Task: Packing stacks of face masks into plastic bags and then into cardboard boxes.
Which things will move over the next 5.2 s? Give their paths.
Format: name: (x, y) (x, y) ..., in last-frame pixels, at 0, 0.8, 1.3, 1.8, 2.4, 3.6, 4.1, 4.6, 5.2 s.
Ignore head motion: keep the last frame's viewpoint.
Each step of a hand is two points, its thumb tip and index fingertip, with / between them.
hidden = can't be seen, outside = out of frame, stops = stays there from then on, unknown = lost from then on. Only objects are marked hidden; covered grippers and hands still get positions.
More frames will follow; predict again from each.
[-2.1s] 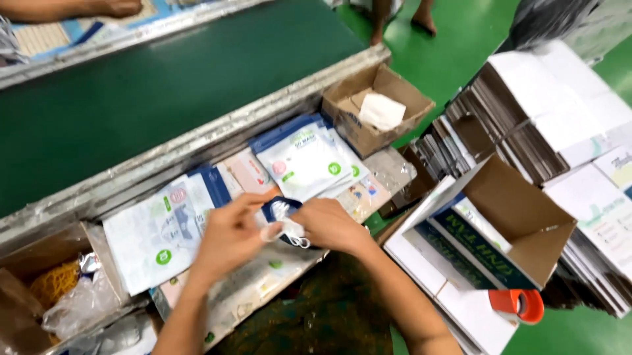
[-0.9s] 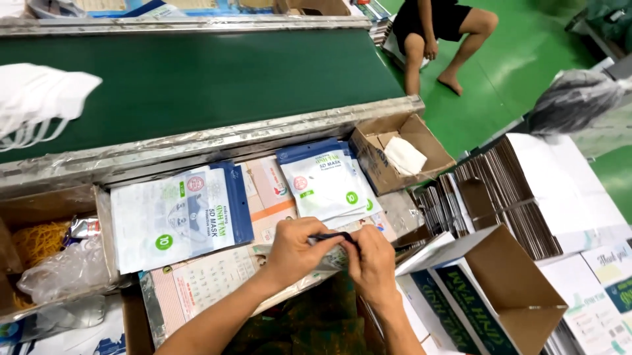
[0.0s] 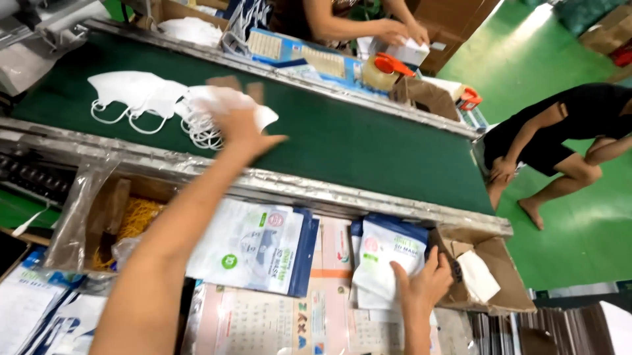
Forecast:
blue and white mask bag: (389, 258) (401, 270) stops
blue and white mask bag: (249, 247) (249, 247) (249, 247) (249, 247) (249, 247) (275, 266) (324, 318) outside outside
stack of white face masks: (225, 113) (376, 336) (383, 333) outside outside (348, 302) (372, 342) hidden hidden
left hand: (284, 140)/(249, 105) (343, 290)/(354, 271) outside/(352, 303) outside/(338, 321) outside (305, 279)/(309, 279) (353, 342)/(369, 306) outside/(366, 349) (375, 333)/(367, 338)
right hand: (394, 265)/(437, 248) (394, 307)/(390, 273) (396, 338)/(407, 322) outside/(353, 324) (332, 343)/(340, 314) (328, 294)/(336, 274) (351, 339)/(353, 326) outside/(364, 354) outside/(417, 344)

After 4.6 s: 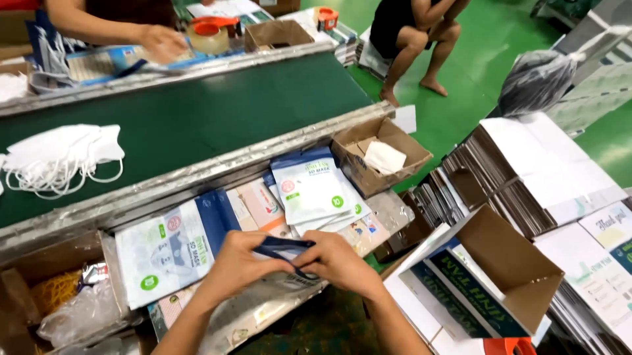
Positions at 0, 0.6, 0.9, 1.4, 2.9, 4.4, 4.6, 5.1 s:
blue and white mask bag: (281, 268) (295, 267) (317, 197) (311, 201) (502, 266) hidden hidden hidden
pile of filled mask bags: (324, 207) (324, 207) (322, 209) (310, 183) (497, 271) hidden hidden hidden
printed white cardboard box: (479, 281) (479, 281) (479, 281) (479, 281) (479, 281) (498, 273) (486, 274) (485, 275)
orange tape dispenser: (509, 347) (509, 347) (509, 347) (509, 347) (509, 347) (509, 347) (509, 347) (526, 332)
left hand: (289, 268)/(288, 253) (298, 240)/(298, 248) (280, 171)/(263, 167) (306, 204)/(265, 173) (450, 276)/(458, 275) (473, 280)/(464, 228) (471, 272)/(451, 224) (471, 258)/(461, 240)
right hand: (302, 272)/(291, 258) (322, 246)/(329, 226) (327, 181)/(343, 179) (320, 206)/(351, 169) (515, 288)/(559, 266) (528, 243)/(543, 229) (482, 288)/(494, 269) (497, 338)/(518, 341)

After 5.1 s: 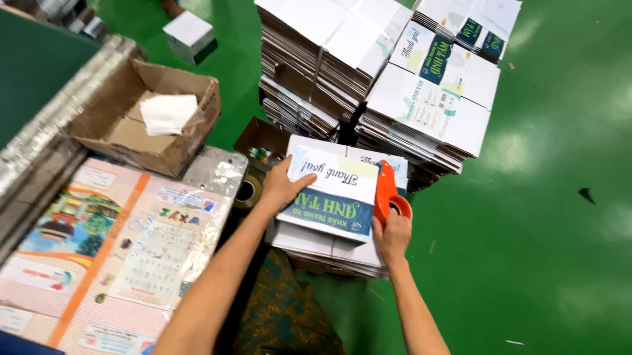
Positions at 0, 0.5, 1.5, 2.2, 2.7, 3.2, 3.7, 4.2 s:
printed white cardboard box: (331, 189) (330, 205) (320, 212) (336, 206) (327, 215) (328, 208) (304, 182) outside
orange tape dispenser: (391, 197) (374, 186) (360, 203) (348, 206) (353, 209) (393, 299) (399, 271) (400, 259)
left hand: (316, 178)/(302, 162) (338, 177)/(338, 155) (300, 141)/(294, 146) (309, 176)/(304, 168) (302, 184)/(299, 170) (387, 246)/(367, 189) (314, 217)/(329, 185) (288, 94)/(299, 56)
right hand: (373, 220)/(388, 210) (401, 214)/(395, 197) (384, 217)/(378, 206) (375, 215)/(369, 205) (377, 219)/(369, 211) (403, 310)/(406, 294) (405, 295)/(416, 271) (406, 286)/(414, 264)

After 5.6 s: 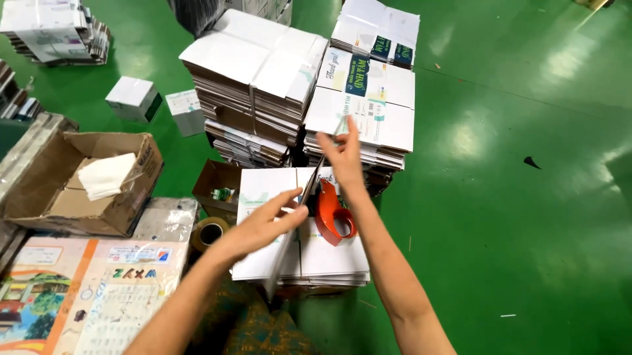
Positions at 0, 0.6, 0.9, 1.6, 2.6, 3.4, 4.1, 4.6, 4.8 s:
orange tape dispenser: (334, 214) (334, 214) (334, 214) (334, 214) (334, 214) (290, 161) (261, 178) (254, 182) (251, 181)
printed white cardboard box: (301, 212) (278, 190) (259, 192) (266, 199) (265, 195) (276, 209) (287, 209) (278, 211) (270, 207)
left hand: (303, 214)/(302, 193) (218, 161)/(217, 159) (258, 185)/(242, 186) (271, 211)/(244, 174) (249, 183)/(194, 156) (252, 188)/(235, 165) (219, 190)/(229, 184) (227, 213)/(216, 193) (228, 216)/(198, 197)
right hand: (324, 137)/(350, 118) (341, 172)/(327, 128) (312, 183)/(304, 141) (278, 186)/(268, 174) (345, 180)/(339, 172) (330, 169)/(315, 154) (280, 167)/(275, 166) (274, 170)/(270, 168) (271, 174)/(268, 173)

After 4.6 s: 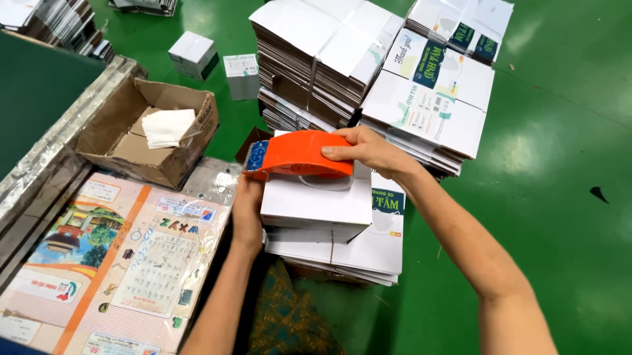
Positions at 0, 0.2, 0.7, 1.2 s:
orange tape dispenser: (301, 158) (299, 157) (467, 196) (386, 173)
printed white cardboard box: (317, 192) (311, 187) (312, 175) (319, 176)
left hand: (267, 184)/(259, 161) (268, 188)/(241, 161) (272, 180)/(250, 143) (307, 217)/(308, 156)
right hand: (327, 151)/(320, 146) (324, 154)/(318, 151) (500, 200)/(490, 192) (372, 200)/(385, 182)

